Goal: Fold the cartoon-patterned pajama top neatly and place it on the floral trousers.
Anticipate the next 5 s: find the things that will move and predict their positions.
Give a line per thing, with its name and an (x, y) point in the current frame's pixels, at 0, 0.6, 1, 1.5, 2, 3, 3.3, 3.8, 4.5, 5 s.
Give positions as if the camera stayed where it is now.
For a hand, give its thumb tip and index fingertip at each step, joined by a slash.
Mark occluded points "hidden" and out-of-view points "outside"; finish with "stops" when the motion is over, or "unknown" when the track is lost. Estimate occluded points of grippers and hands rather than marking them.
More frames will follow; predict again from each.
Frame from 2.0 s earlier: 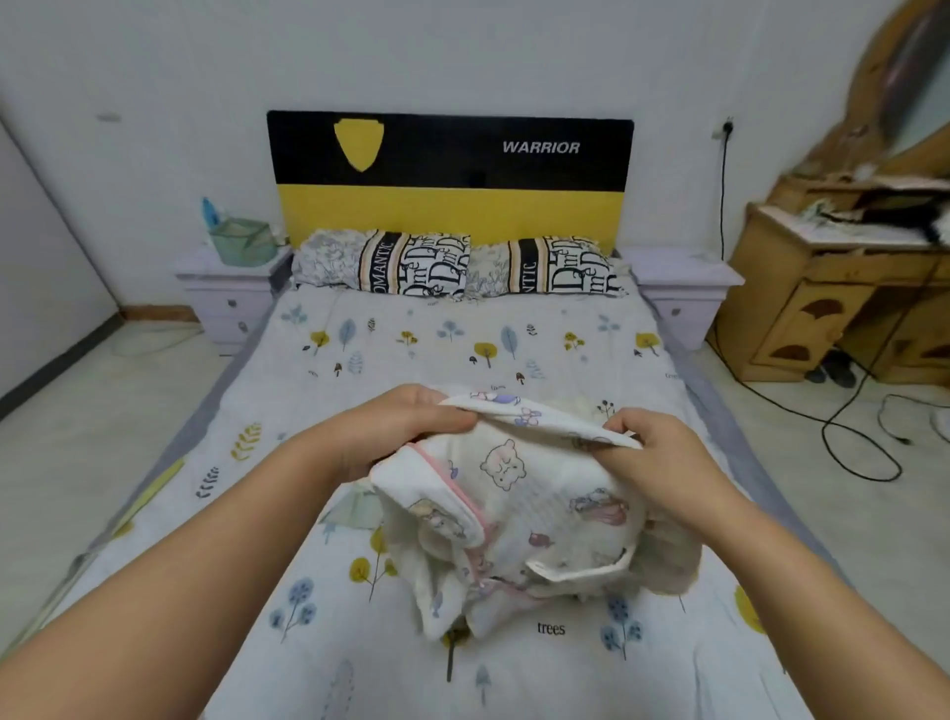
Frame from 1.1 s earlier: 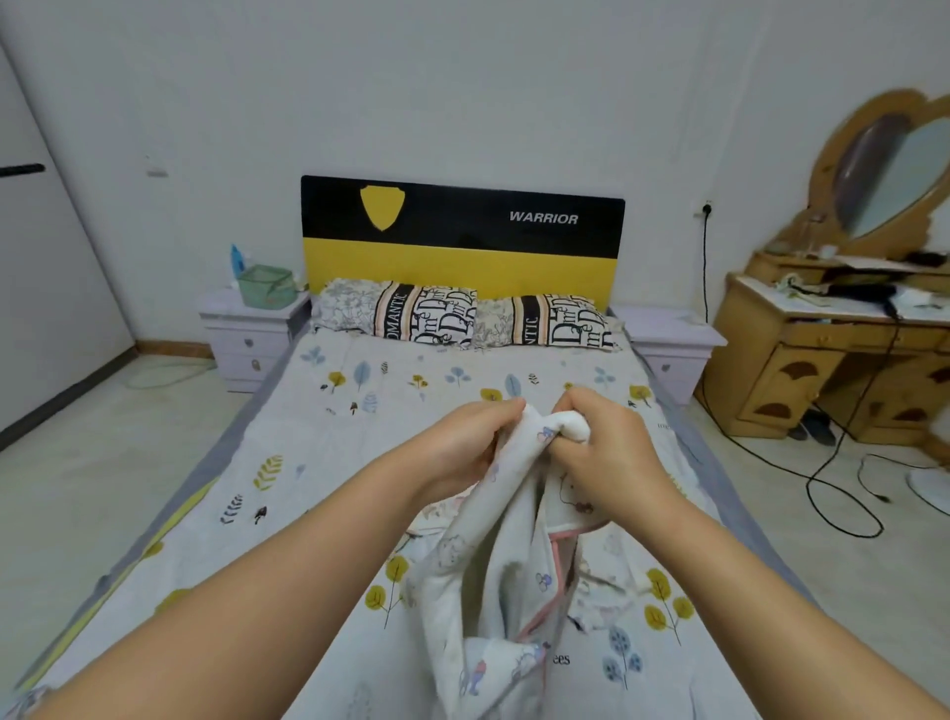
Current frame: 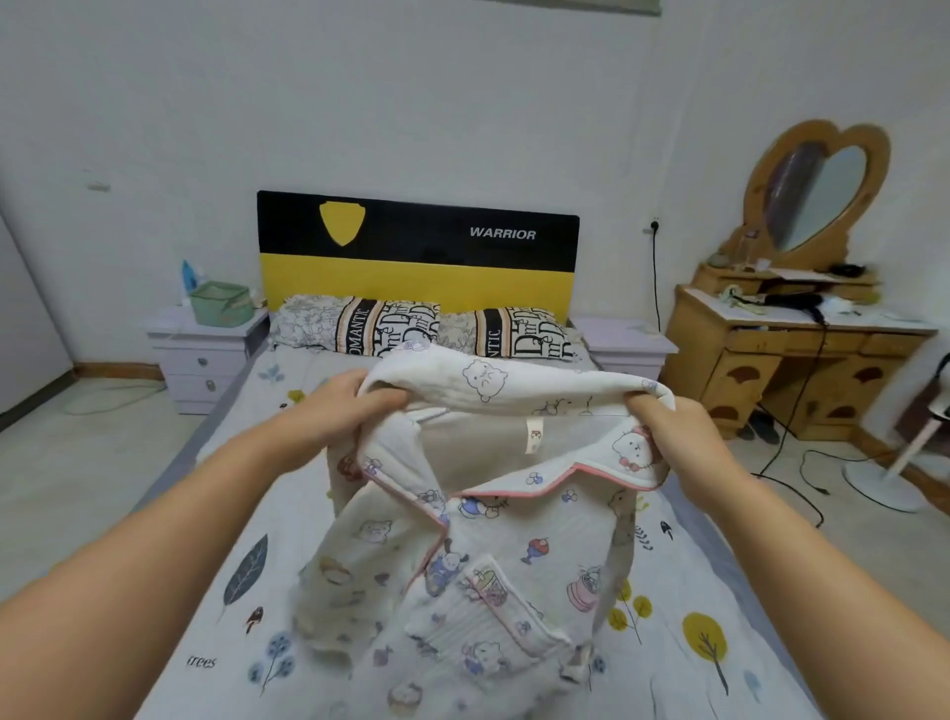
cartoon pajama top with pink trim: (482, 557) (506, 591) (532, 629) outside outside outside outside outside outside outside
left hand: (412, 396)/(414, 393) (408, 427)/(397, 420) (379, 477)/(387, 481) (293, 587)/(299, 606) (276, 655)/(266, 669) (385, 613)/(373, 613) (387, 622)/(376, 624) (468, 645)/(475, 628) (603, 676)/(599, 682) (608, 666)/(598, 662)
right hand: (626, 396)/(624, 420) (638, 465)/(621, 444) (646, 446)/(644, 447) (702, 589)/(699, 586) (656, 671)/(668, 663) (516, 604)/(525, 591) (515, 611)/(528, 598) (564, 655)/(571, 634) outside outside

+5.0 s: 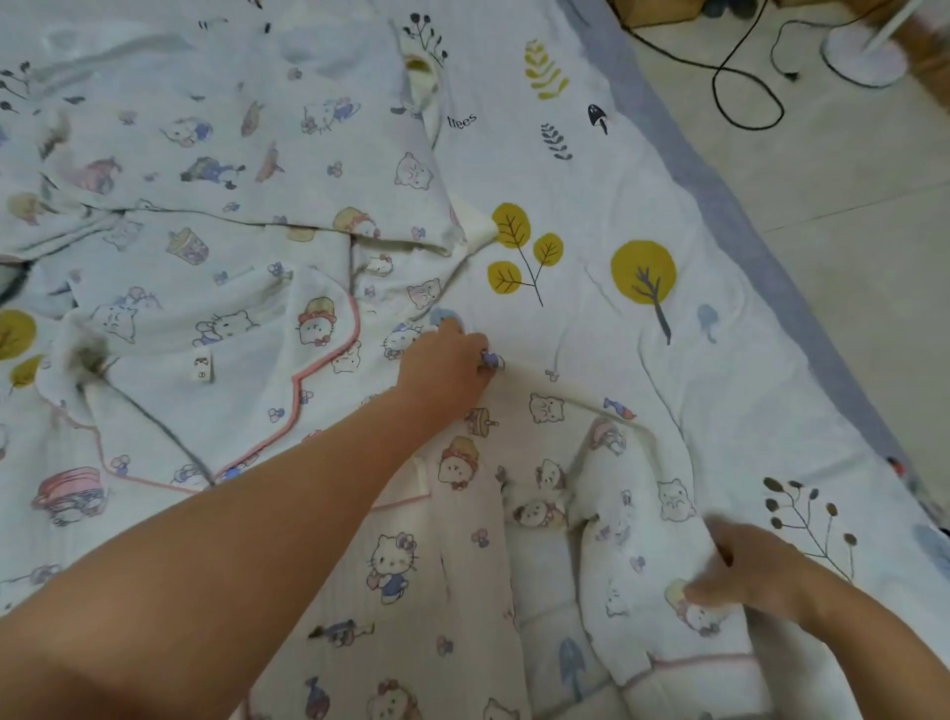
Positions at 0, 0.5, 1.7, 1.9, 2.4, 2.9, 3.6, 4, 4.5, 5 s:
cartoon pajama top with pink trim: (341, 594) (368, 579) (291, 624) (277, 632) (278, 630) (267, 628) (262, 640) (237, 627) (291, 572) (309, 573)
left hand: (488, 351)/(474, 348) (504, 334)/(501, 336) unknown
right hand: (684, 601)/(675, 569) (793, 532)/(809, 517) unknown

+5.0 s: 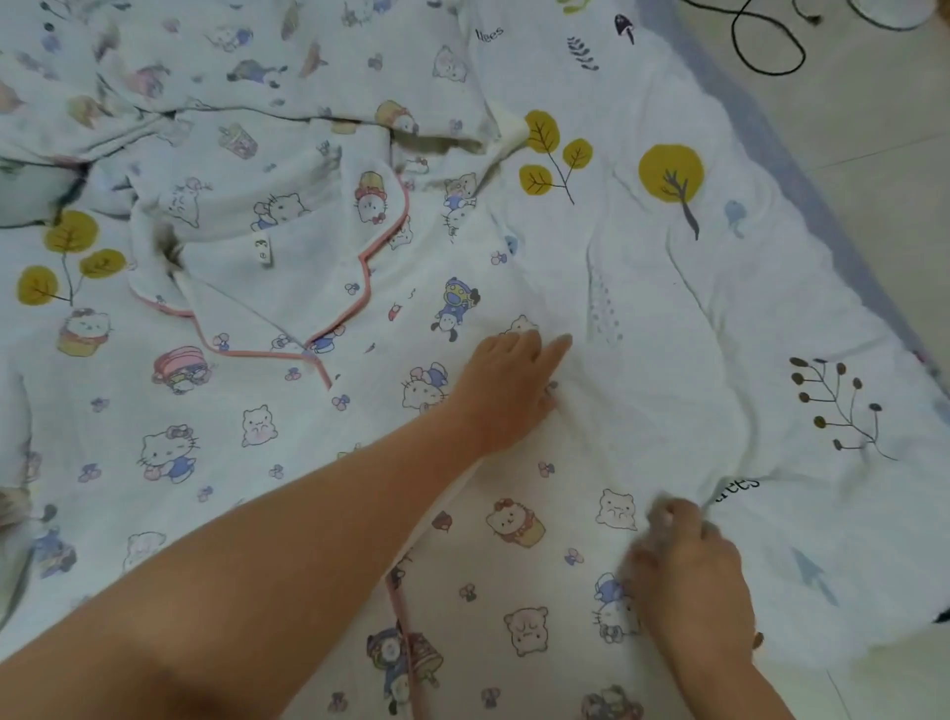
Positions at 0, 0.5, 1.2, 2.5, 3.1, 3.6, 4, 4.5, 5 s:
cartoon pajama top with pink trim: (364, 438) (370, 496) (311, 468) (358, 528) (366, 491) (353, 494) (376, 499) (359, 500) (356, 514)
left hand: (550, 385)/(566, 331) (342, 459)/(332, 399) outside (171, 365)/(137, 354) (136, 392)/(126, 358) (143, 356)/(132, 315) (209, 403)/(175, 342) (253, 412)/(210, 352) (220, 449)/(230, 426)
right hand: (646, 566)/(656, 526) (421, 423)/(442, 361) (26, 504)/(11, 467) (241, 511)/(298, 419) (156, 537)/(250, 481) (311, 512)/(324, 530) (448, 550)/(417, 497) (339, 531)/(363, 466) (379, 526)/(379, 493)

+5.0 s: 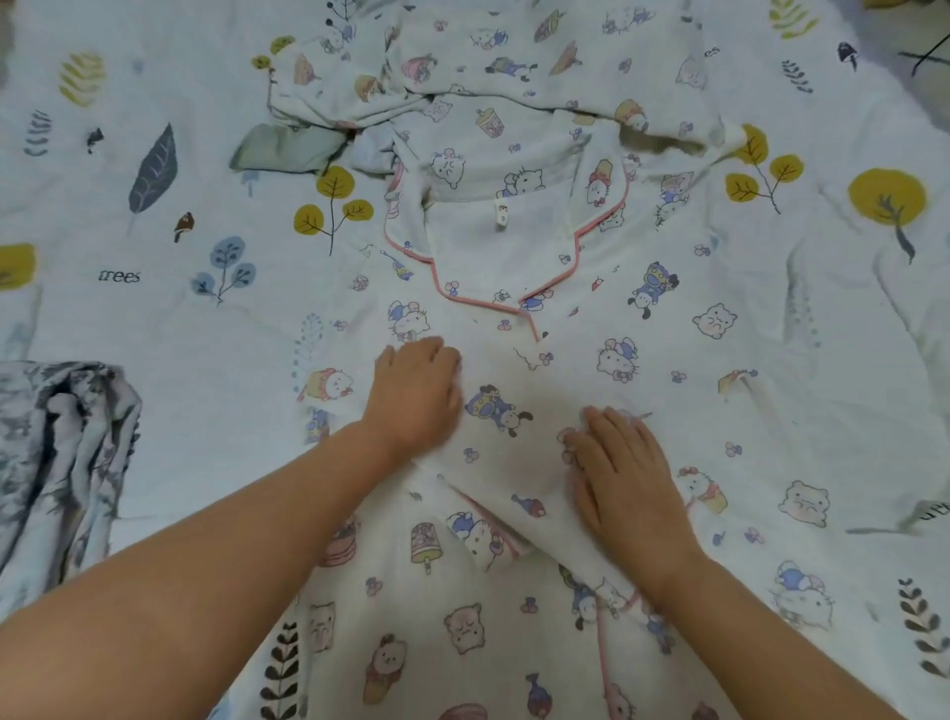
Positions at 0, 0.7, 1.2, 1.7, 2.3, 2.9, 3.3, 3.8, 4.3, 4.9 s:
cartoon pajama top with pink trim: (527, 460) (527, 460) (545, 449) (580, 472) (546, 351) (532, 297) (530, 284) stops
left hand: (451, 371)/(452, 356) (393, 663)/(387, 600) outside/(307, 684) outside/(302, 691) (221, 305)/(235, 304) (282, 191)/(288, 205) (321, 188)/(275, 171) (496, 273)/(476, 231) (509, 321)/(473, 310) (556, 324)/(559, 280)
right hand: (584, 463)/(581, 437) (818, 683)/(824, 619) (835, 702)/(854, 705) outside (868, 245)/(858, 243) (750, 134)/(739, 143) (706, 155)/(766, 125) (552, 263)/(572, 217) (658, 294)/(677, 269) (712, 332)/(717, 337)

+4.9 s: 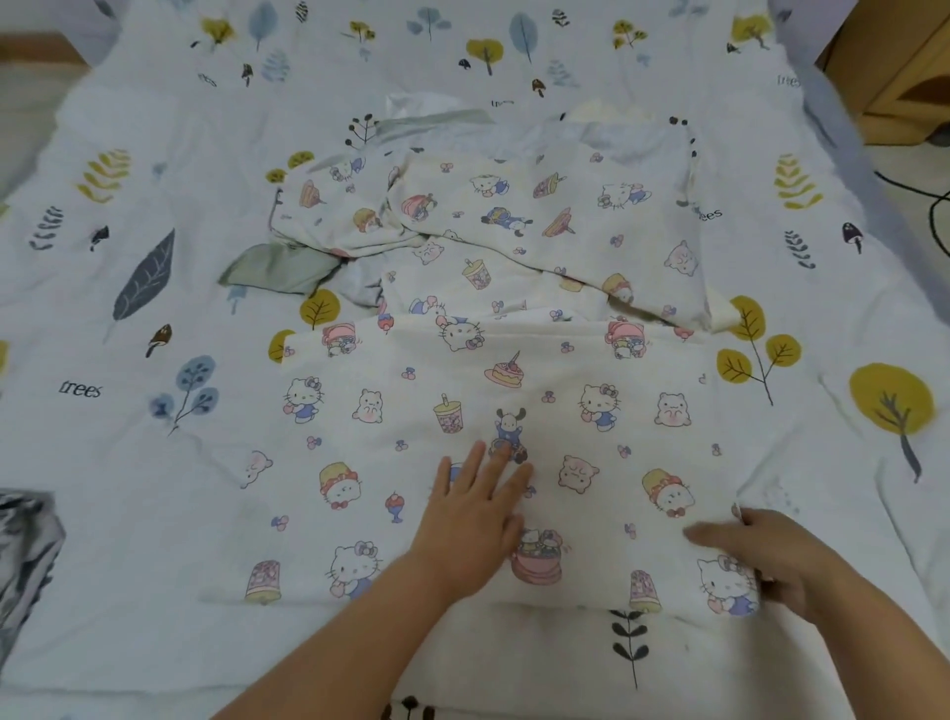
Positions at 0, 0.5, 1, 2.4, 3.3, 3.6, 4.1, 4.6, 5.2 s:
cartoon pajama top with pink trim: (497, 460) (411, 465) (360, 458) (352, 475) (286, 516) (11, 576) outside outside outside
left hand: (517, 505)/(528, 451) (475, 388)/(509, 389) (289, 449)/(287, 431) (285, 481)/(276, 476) (217, 533)/(244, 476) outside outside outside outside
right hand: (686, 546)/(693, 545) (513, 485)/(528, 461) (221, 536)/(225, 504) (388, 476)/(452, 421) (371, 491)/(376, 443) (194, 514)/(174, 442) outside outside outside

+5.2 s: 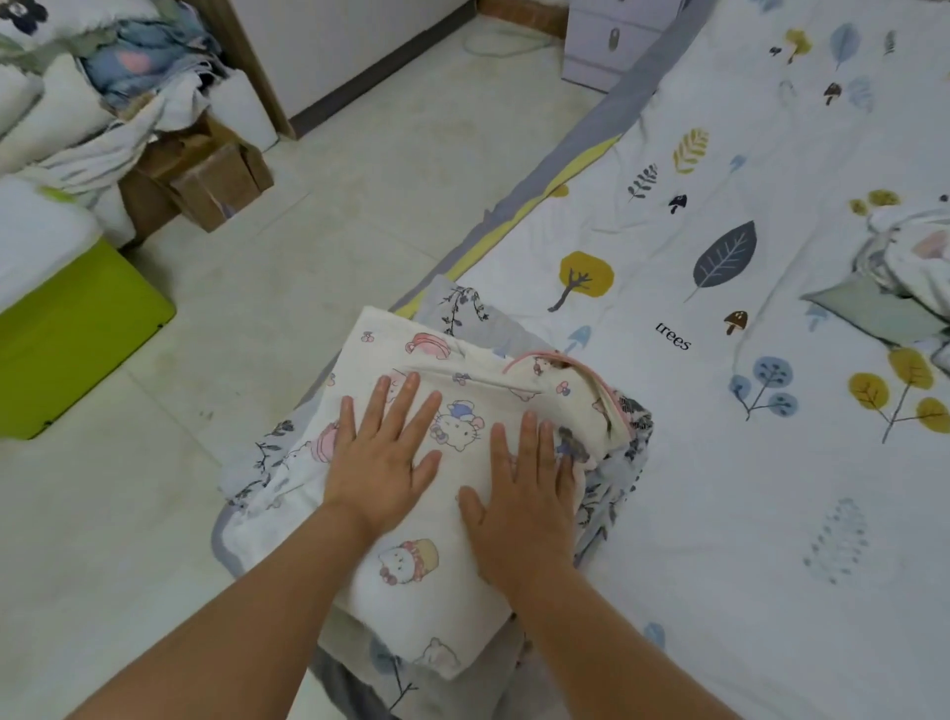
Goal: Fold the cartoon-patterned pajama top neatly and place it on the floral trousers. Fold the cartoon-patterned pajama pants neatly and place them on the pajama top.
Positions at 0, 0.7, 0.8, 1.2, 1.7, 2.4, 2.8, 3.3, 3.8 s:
cartoon pajama pants: (916, 267) (916, 267) (916, 267) (916, 267) (916, 267) (916, 267) (916, 267) outside outside
left hand: (435, 448)/(430, 389) (447, 442)/(454, 447) (458, 462)/(461, 472) (674, 537)/(683, 573) outside outside outside outside unknown
right hand: (465, 477)/(509, 414) (490, 491)/(475, 463) (507, 513)/(490, 495) (840, 675)/(784, 638) outside outside outside outside unknown

